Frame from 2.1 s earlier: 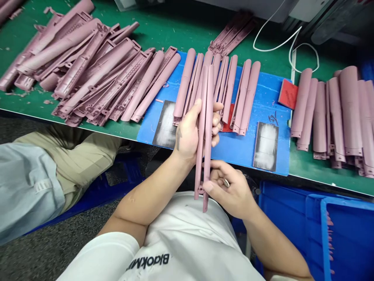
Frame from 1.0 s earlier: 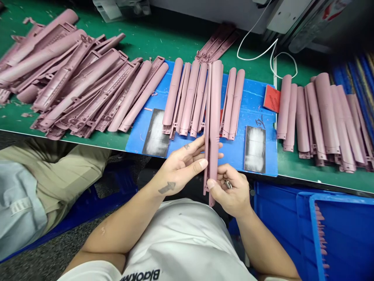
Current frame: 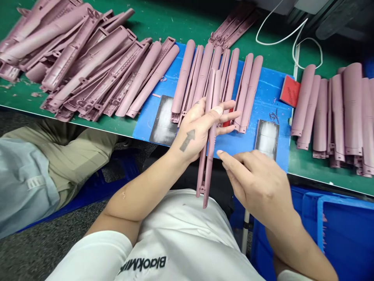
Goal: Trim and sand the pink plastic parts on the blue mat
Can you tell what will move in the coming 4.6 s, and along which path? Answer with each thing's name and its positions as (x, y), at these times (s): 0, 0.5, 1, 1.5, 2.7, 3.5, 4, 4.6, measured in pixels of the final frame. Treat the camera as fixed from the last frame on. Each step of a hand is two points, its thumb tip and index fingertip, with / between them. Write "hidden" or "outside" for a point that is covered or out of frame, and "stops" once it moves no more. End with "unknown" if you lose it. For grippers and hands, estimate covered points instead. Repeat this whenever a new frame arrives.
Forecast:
pink hinged plastic housing: (210, 137) (210, 137) (210, 133) (200, 126) (200, 131) (199, 126) (201, 131) (196, 154)
small trimming knife: (224, 160) (218, 150) (214, 172) (214, 194) (219, 179) (217, 178) (220, 184) (212, 194)
left hand: (226, 104)/(224, 99) (226, 106)/(212, 90) (226, 104)/(218, 90) (215, 94)/(212, 89) (186, 88)/(213, 97) (201, 94)/(211, 94) (203, 84)/(210, 79) (208, 90)/(212, 87)
right hand: (231, 164)/(220, 155) (227, 157)/(215, 147) (223, 175)/(214, 166) (216, 194)/(211, 186) (195, 175)/(198, 175) (197, 172)/(203, 173) (197, 176)/(207, 179) (190, 191)/(199, 190)

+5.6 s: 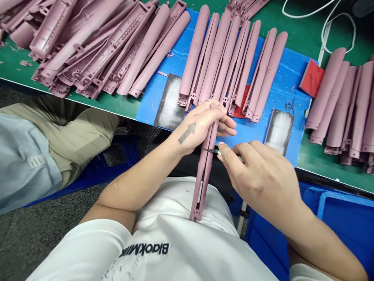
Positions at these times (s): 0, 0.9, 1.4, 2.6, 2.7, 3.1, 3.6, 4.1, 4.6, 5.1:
pink hinged plastic housing: (207, 156) (207, 159) (206, 163) (207, 162) (207, 162) (207, 162) (206, 160) (270, 120) (260, 121) (241, 113)
small trimming knife: (219, 152) (213, 177) (212, 185) (211, 212) (219, 205) (210, 204) (228, 200) (259, 161) (260, 157) (253, 154)
left hand: (231, 107)/(223, 114) (225, 115)/(220, 120) (225, 117)/(220, 122) (225, 117)/(222, 124) (225, 117)/(220, 127) (224, 117)/(213, 129) (221, 107)/(217, 121) (244, 167)/(258, 140) (250, 150)/(260, 135) (276, 102)/(245, 115)
right hand: (227, 156)/(222, 148) (222, 184)/(216, 174) (224, 192)/(216, 181) (220, 216)/(213, 208) (223, 208)/(218, 201) (218, 209)/(211, 200) (213, 210)/(211, 201) (245, 162)/(231, 157) (246, 155)/(232, 156) (249, 158)/(244, 156)

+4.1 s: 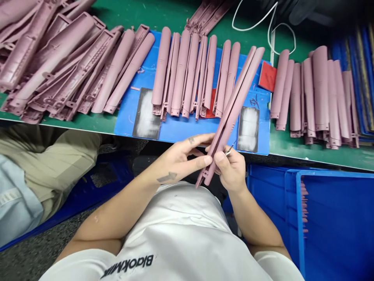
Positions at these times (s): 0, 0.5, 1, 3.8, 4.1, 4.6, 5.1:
pink hinged plastic housing: (232, 116) (226, 118) (207, 113) (173, 61) stops
pink hinged plastic housing: (279, 84) (279, 84) (279, 84) (298, 73) (255, 79) (249, 76) (243, 79)
small trimming knife: (228, 152) (229, 148) (224, 147) (299, 118) (264, 153) (261, 144) (254, 144)
left hand: (213, 159)/(221, 134) (214, 143)/(223, 130) (226, 100)/(208, 114) unknown
right hand: (215, 155)/(206, 153) (215, 149)/(208, 152) (220, 151)/(218, 150) (282, 112)/(281, 124) (242, 144)/(239, 149) (243, 138)/(236, 146) (234, 136)/(233, 141)

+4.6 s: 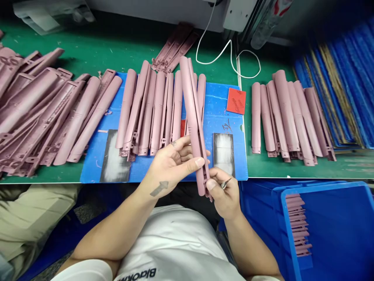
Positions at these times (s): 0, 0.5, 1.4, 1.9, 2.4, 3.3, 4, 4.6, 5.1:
pink hinged plastic housing: (195, 126) (192, 128) (158, 134) (152, 149) (159, 145) (163, 139) (159, 149) (174, 155) (175, 156)
small trimming knife: (224, 184) (219, 182) (195, 201) (194, 196) (205, 196) (209, 194) (192, 192) (182, 169) (183, 183)
left hand: (206, 166)/(203, 143) (198, 163)/(204, 148) (164, 137)/(179, 137) (160, 139)/(170, 146) (170, 149)/(175, 141) (176, 172)/(177, 147) (163, 116)/(161, 102) (180, 132)/(177, 117) (184, 131)/(182, 118)
right hand: (205, 180)/(202, 186) (199, 176)/(200, 179) (179, 184)/(186, 176) (171, 195)/(174, 194) (180, 189)/(185, 190) (185, 188)/(191, 185) (179, 199)/(185, 187) (193, 172)/(183, 166) (194, 186)/(184, 181)

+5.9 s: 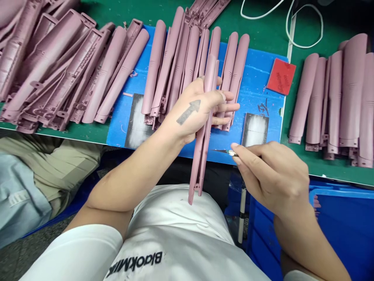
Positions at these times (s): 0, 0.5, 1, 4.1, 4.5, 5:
pink hinged plastic housing: (203, 129) (206, 129) (205, 127) (249, 84) stops
pink hinged plastic housing: (303, 98) (303, 98) (303, 98) outside outside (93, 166)
small trimming knife: (231, 152) (225, 148) (219, 168) hidden (160, 192) (187, 189)
left hand: (232, 97)/(226, 83) (235, 99)/(231, 87) (230, 98)/(228, 87) outside/(55, 75) (41, 89)/(113, 94) (107, 74)/(155, 98)
right hand: (238, 159)/(231, 149) (234, 152)/(226, 146) (231, 171)/(222, 164) (86, 155)/(119, 149) (120, 187)/(138, 181) (154, 188)/(156, 185)

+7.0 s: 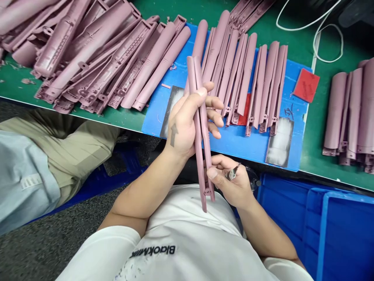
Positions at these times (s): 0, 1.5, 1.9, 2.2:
pink hinged plastic housing: (201, 133) (199, 134) (198, 133) (210, 138)
small trimming knife: (232, 173) (215, 183) (233, 190) (224, 181)
left hand: (201, 87)/(214, 87) (215, 90)/(218, 97) (208, 82)/(218, 87) (214, 77)/(229, 84)
right hand: (206, 172)/(201, 171) (224, 183)/(210, 177) (221, 192)/(216, 181) (204, 181)/(205, 172)

